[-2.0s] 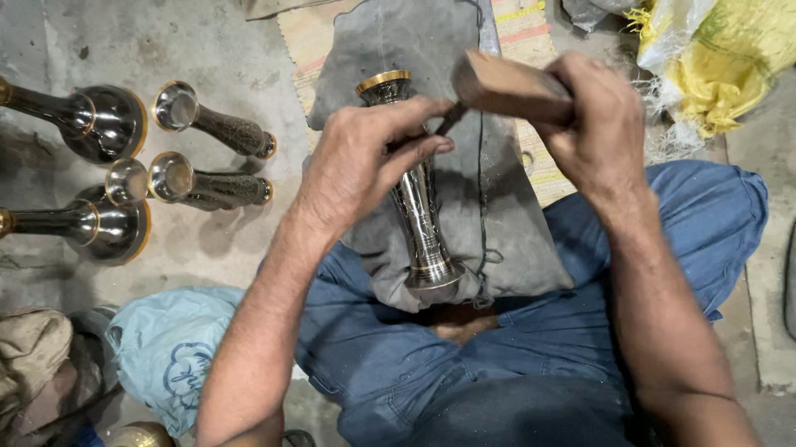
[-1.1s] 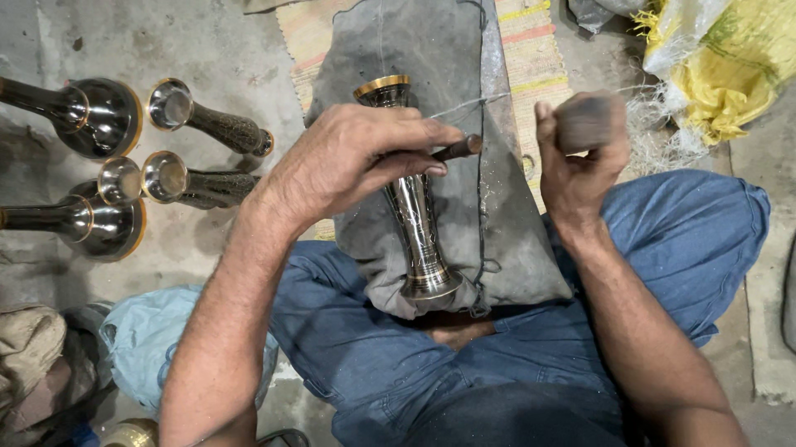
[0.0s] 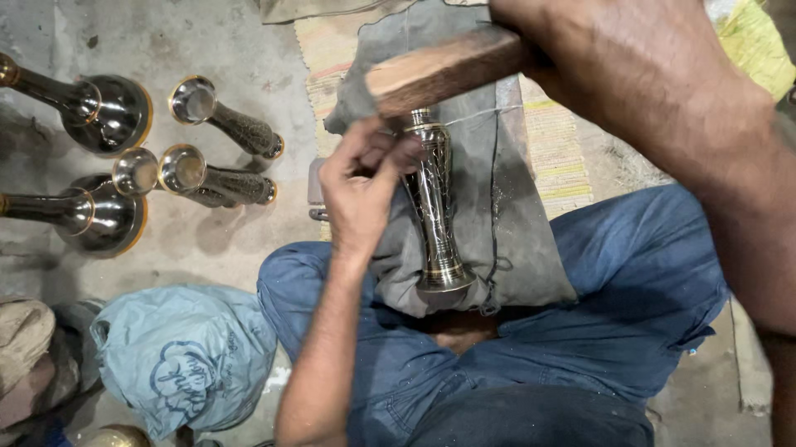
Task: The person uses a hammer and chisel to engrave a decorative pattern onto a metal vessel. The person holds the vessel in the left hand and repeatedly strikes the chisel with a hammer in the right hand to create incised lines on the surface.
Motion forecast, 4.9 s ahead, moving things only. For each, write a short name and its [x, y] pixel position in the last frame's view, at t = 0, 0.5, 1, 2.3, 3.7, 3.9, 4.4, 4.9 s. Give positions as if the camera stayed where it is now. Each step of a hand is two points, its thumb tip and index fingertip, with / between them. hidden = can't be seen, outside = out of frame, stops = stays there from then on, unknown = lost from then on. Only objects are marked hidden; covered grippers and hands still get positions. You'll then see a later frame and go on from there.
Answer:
wooden block mallet: [454, 70] [376, 91] hidden [576, 131] [520, 60] [489, 30] [403, 69] [457, 60]
small metal chisel: [393, 128] [377, 140] [412, 118] [447, 110] [427, 112] [408, 111] [376, 126] [396, 119]
left hand: [411, 144]/[396, 122] [408, 144]/[384, 144] [430, 132]/[409, 115] [444, 139]/[454, 102] [425, 139]/[422, 98] [410, 136]/[401, 99] [394, 141]/[377, 119] [417, 133]/[388, 102]
right hand: [518, 45]/[519, 22] [455, 33]/[426, 17] unknown

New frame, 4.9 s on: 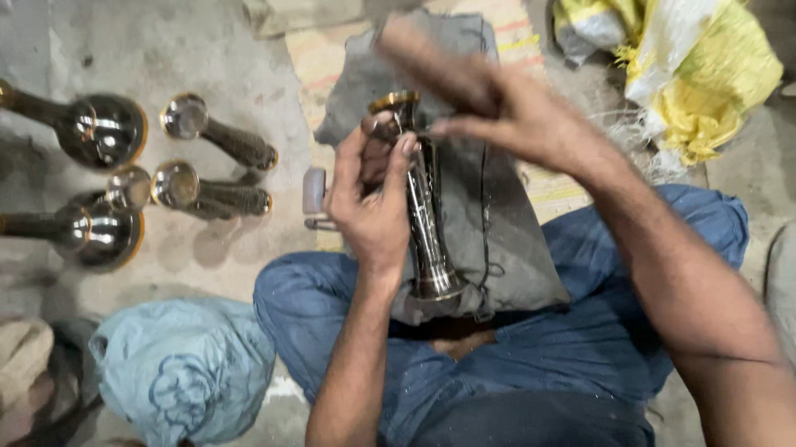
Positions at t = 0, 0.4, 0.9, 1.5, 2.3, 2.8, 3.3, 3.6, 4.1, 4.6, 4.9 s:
wooden block mallet: [443, 70] [422, 65] [450, 74] [509, 94] [569, 91] [557, 78] [466, 73] [446, 52] [398, 44] [464, 60] [537, 61]
small metal chisel: [383, 129] [383, 129] [387, 130] [446, 110] [467, 124] [460, 115] [401, 118] [395, 124] [369, 130] [413, 113] [430, 103]
left hand: [405, 142]/[375, 113] [405, 141]/[372, 125] [412, 134]/[390, 110] [450, 133]/[447, 94] [453, 153]/[465, 113] [451, 141]/[453, 100] [412, 134]/[395, 94] [407, 141]/[386, 111] [392, 139]/[362, 121] [424, 129]/[412, 94] [429, 135]/[427, 92]
right hand: [444, 137]/[453, 65] [503, 57]/[504, 15] [536, 56]/[538, 31] [522, 116]/[540, 88] [530, 101]/[553, 85] [532, 109]/[554, 101] [520, 82]/[531, 46] [513, 55]/[516, 21] [483, 46]/[481, 6] [524, 65]/[536, 29] [542, 96]/[568, 62]

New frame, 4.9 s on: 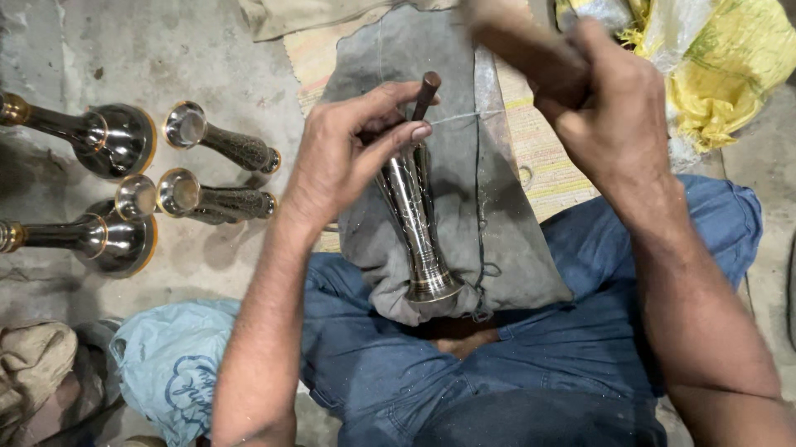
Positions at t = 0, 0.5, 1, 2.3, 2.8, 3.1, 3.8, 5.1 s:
wooden block mallet: [532, 52] [486, 81] [379, 32] [584, 28] [512, 87] [505, 56] [578, 104] [482, 97]
small metal chisel: [423, 101] [421, 125] [366, 119] [435, 115] [430, 116] [419, 110] [434, 145] [403, 139]
left hand: [423, 134]/[419, 89] [424, 145]/[422, 96] [386, 136]/[362, 113] [431, 145]/[438, 97] [431, 143]/[431, 94] [419, 140]/[412, 92] [426, 167]/[440, 126] [405, 153]/[403, 117]
right hand: [540, 87]/[565, 52] [523, 75]/[549, 59] [455, 62]/[451, 21] [546, 67]/[583, 39] [544, 92]/[567, 78] [523, 82]/[551, 51] [545, 114]/[576, 103] [541, 79]/[546, 62]

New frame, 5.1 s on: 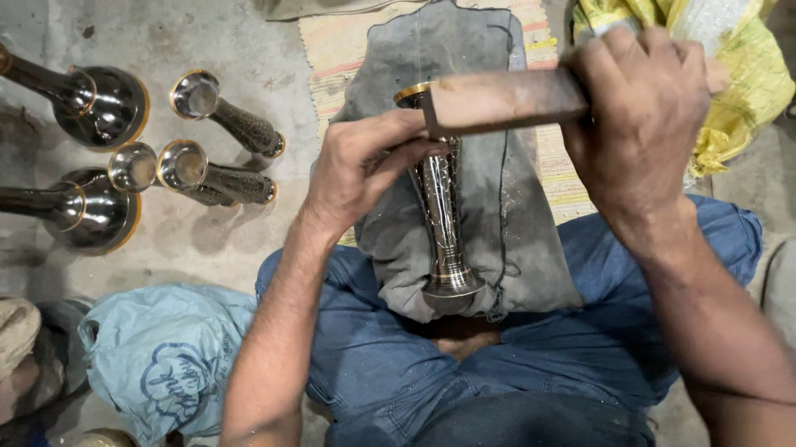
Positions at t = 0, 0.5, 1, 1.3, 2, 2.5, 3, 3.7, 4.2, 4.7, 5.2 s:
wooden block mallet: [512, 101] [441, 87] [369, 74] [413, 97] [499, 113] [608, 167] [530, 170] [474, 116] [435, 152] [449, 82] [505, 116]
small metal chisel: [430, 134] [387, 111] [379, 126] [339, 188] [445, 150] [484, 188] [467, 179] [397, 166] [383, 205] [408, 159] [457, 161]
left hand: [430, 148]/[434, 112] [401, 134]/[392, 106] [395, 134]/[381, 112] [362, 187]/[347, 174] [450, 178]/[442, 136] [466, 205]/[488, 174] [459, 198]/[475, 161] [412, 174]/[390, 150] [403, 185]/[385, 192] [425, 177]/[401, 156] [459, 184]/[451, 144]

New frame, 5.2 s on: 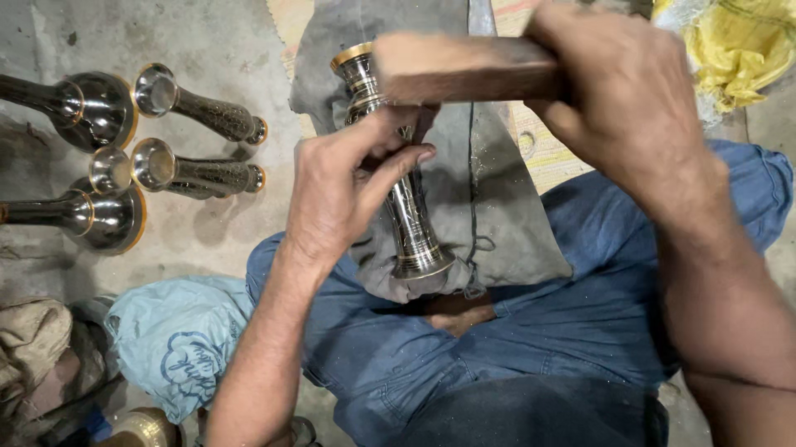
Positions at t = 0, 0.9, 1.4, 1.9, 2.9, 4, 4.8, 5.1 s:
wooden block mallet: [473, 68] [556, 180] [442, 298] [440, 79] [548, 157] [331, 106] [544, 102] [637, 162]
small metal chisel: [422, 127] [464, 168] [346, 156] [410, 145] [445, 172] [359, 154] [449, 134] [457, 160]
left hand: [426, 152]/[412, 109] [443, 187]/[465, 152] [379, 161]/[354, 144] [416, 167]/[413, 131] [435, 187]/[453, 150] [389, 156]/[373, 159] [442, 168]/[442, 124] [437, 185]/[457, 142]
right hand: [537, 80]/[550, 46] [549, 163]/[559, 153] [458, 281]/[419, 266] [495, 76]/[483, 20] [581, 107]/[606, 106] [439, 24]/[401, 0] [566, 108]/[589, 99] [584, 120]/[610, 121]

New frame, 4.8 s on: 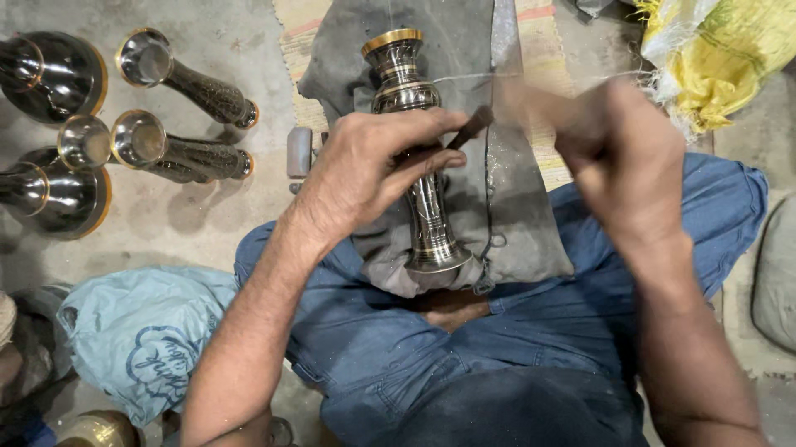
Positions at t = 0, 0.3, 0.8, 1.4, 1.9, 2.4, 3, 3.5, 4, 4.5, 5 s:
wooden block mallet: [553, 109] [634, 173] [570, 201] [545, 227] [503, 238] [446, 272] [391, 87] [407, 112] [408, 75] [484, 68] [536, 72]
small metal chisel: [466, 132] [474, 158] [484, 187] [474, 216] [421, 185] [373, 157] [363, 159] [371, 170] [380, 149] [412, 129] [432, 126]
left hand: [457, 165]/[460, 121] [452, 181]/[476, 140] [454, 198]/[479, 176] [427, 218]/[479, 190] [400, 193]/[412, 169] [391, 164]/[369, 140] [392, 159]/[369, 158] [398, 167]/[368, 155] [407, 162]/[384, 162] [427, 156]/[405, 127] [439, 157]/[423, 117]
right hand: [573, 117]/[597, 110] [587, 129]/[612, 132] [586, 140]/[621, 141] [579, 146]/[601, 155] [525, 212]/[528, 183] [490, 284]/[478, 240] [474, 47]/[477, 6] [511, 33]/[520, 25] [537, 63]/[533, 34] [541, 75]/[563, 44] [556, 101]/[568, 92]

